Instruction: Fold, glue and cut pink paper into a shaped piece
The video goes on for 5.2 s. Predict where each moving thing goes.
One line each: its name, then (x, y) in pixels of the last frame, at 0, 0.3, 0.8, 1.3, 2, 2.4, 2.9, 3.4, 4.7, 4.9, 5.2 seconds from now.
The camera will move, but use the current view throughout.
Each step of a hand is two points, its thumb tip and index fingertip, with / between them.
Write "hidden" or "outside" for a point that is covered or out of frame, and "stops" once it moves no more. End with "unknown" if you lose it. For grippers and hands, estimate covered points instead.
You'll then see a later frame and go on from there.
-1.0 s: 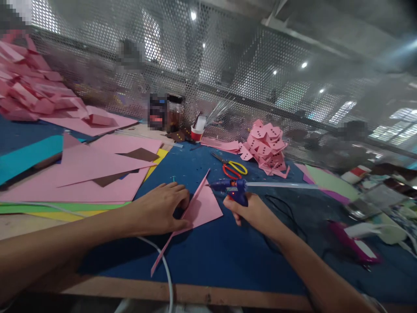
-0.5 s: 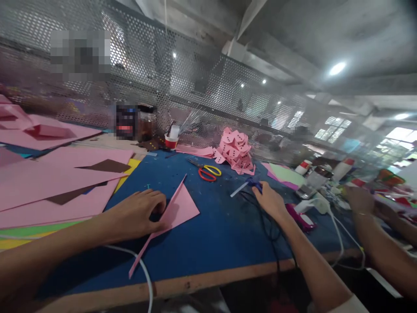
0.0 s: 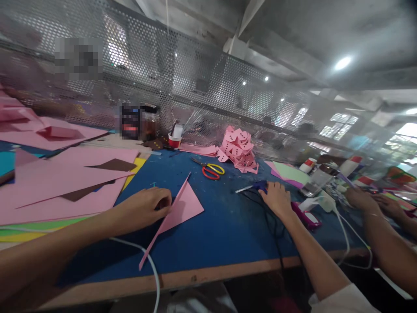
folded pink paper piece: (182, 208) (182, 207) (184, 200) (185, 196) (189, 191) (189, 194) stops
left hand: (171, 206)/(166, 209) (169, 192)/(179, 192) (171, 193)/(183, 192) (171, 192)/(179, 192) (170, 188)/(169, 190) (168, 190)/(166, 192) (166, 191)/(164, 191) (166, 191)/(165, 192) (167, 198)/(180, 201) (166, 200)/(178, 203) (169, 201)/(182, 203)
right hand: (261, 189)/(267, 185) (210, 208)/(206, 207) (152, 241)/(155, 237) (186, 224)/(181, 222) (209, 206)/(207, 208) (210, 204)/(211, 208) (210, 202)/(213, 207) (208, 205)/(213, 206) (204, 206)/(200, 206) stops

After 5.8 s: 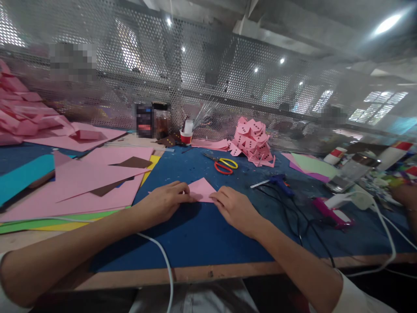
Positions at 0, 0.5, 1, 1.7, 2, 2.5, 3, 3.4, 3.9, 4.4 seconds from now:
left hand: (179, 198)/(197, 202) (184, 201)/(200, 202) (183, 201)/(199, 202) (178, 201)/(191, 203) (176, 200)/(188, 203) (173, 198)/(176, 204) (171, 195)/(172, 202) (166, 198)/(172, 201) (161, 198)/(167, 200) (157, 196)/(160, 201)
right hand: (216, 202)/(210, 199) (214, 205)/(204, 202) (213, 206)/(207, 203) (222, 204)/(217, 205) (224, 202)/(221, 205) (225, 202)/(221, 205) (224, 201)/(221, 205) (224, 202)/(222, 205) stops

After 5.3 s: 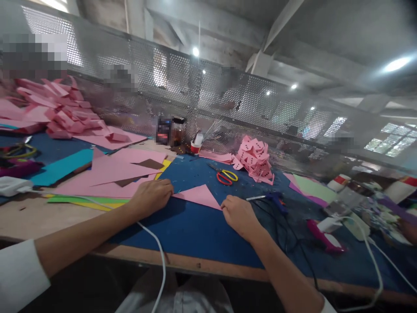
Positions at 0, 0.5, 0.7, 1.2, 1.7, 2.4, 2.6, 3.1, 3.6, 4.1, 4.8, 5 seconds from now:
folded pink paper piece: (200, 196) (200, 196) (200, 196) (200, 196) (199, 195) (206, 182) (207, 181) (210, 196) (208, 192) (202, 204) (199, 212) (198, 212)
left hand: (168, 190)/(169, 195) (170, 189)/(170, 195) (170, 189)/(170, 195) (169, 189)/(170, 195) (172, 190)/(177, 191) (212, 194)/(211, 195) (211, 191)/(208, 196) (208, 200)/(204, 204) (204, 189)/(202, 191) (202, 196)/(203, 196) (197, 199)/(203, 202) (196, 199)/(202, 203)
right hand: (226, 206)/(223, 210) (226, 205)/(223, 209) (226, 205)/(224, 209) (226, 206)/(223, 209) (215, 207)/(215, 208) (220, 199)/(219, 203) (216, 201)/(216, 204) (228, 187)/(229, 181) (229, 191)/(223, 186) (212, 211)/(211, 209) (203, 226)/(205, 217) (202, 227)/(204, 218)

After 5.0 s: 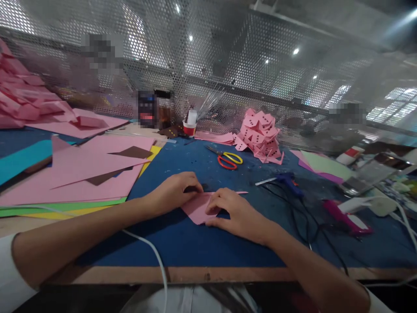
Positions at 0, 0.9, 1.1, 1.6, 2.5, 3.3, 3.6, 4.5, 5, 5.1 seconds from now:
folded pink paper piece: (199, 207) (202, 203) (202, 202) stops
left hand: (196, 192)/(203, 194) (196, 204)/(198, 198) (196, 204)/(195, 201) (195, 215)/(197, 210) (196, 221)/(200, 209) (196, 222)/(199, 210) (196, 222)/(200, 210) (196, 224)/(200, 213) stops
right hand: (206, 227)/(207, 215) (208, 202)/(209, 201) (208, 210)/(205, 204) (210, 211)/(205, 210) stops

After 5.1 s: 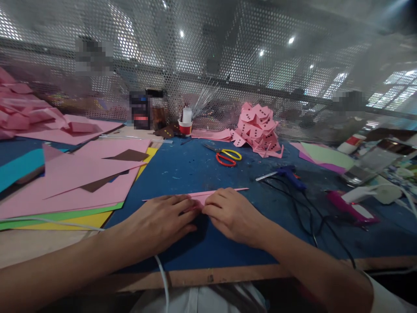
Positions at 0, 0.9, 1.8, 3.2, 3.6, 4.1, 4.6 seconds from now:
left hand: (194, 226)/(198, 215) (194, 228)/(202, 212) (188, 229)/(201, 213) (179, 225)/(196, 214) (181, 223)/(195, 217) (191, 201)/(196, 188) (188, 195)/(185, 195)
right hand: (210, 216)/(205, 215) (219, 213)/(214, 217) (225, 213)/(220, 217) (226, 211)/(219, 214) (218, 191)/(215, 192) (214, 193)/(215, 195) (226, 164)/(223, 163)

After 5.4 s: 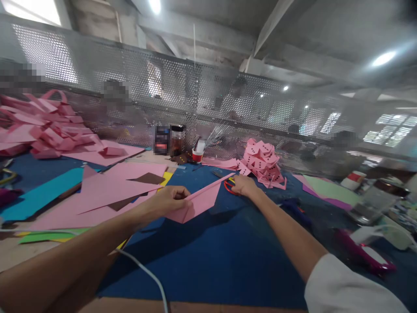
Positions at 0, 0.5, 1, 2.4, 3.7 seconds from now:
folded pink paper piece: (199, 202) (195, 194) (193, 184) (194, 190) (194, 190)
red and yellow scissors: (229, 183) (229, 185) (236, 196) (221, 225) (221, 226)
left hand: (193, 205)/(189, 204) (192, 198)/(186, 197) (188, 190)/(183, 191) (192, 193)/(187, 191) (192, 193)/(186, 191)
right hand: (234, 188)/(234, 182) (230, 188)/(235, 186) (232, 207)/(232, 205) (225, 248)/(222, 244) (227, 251)/(223, 246)

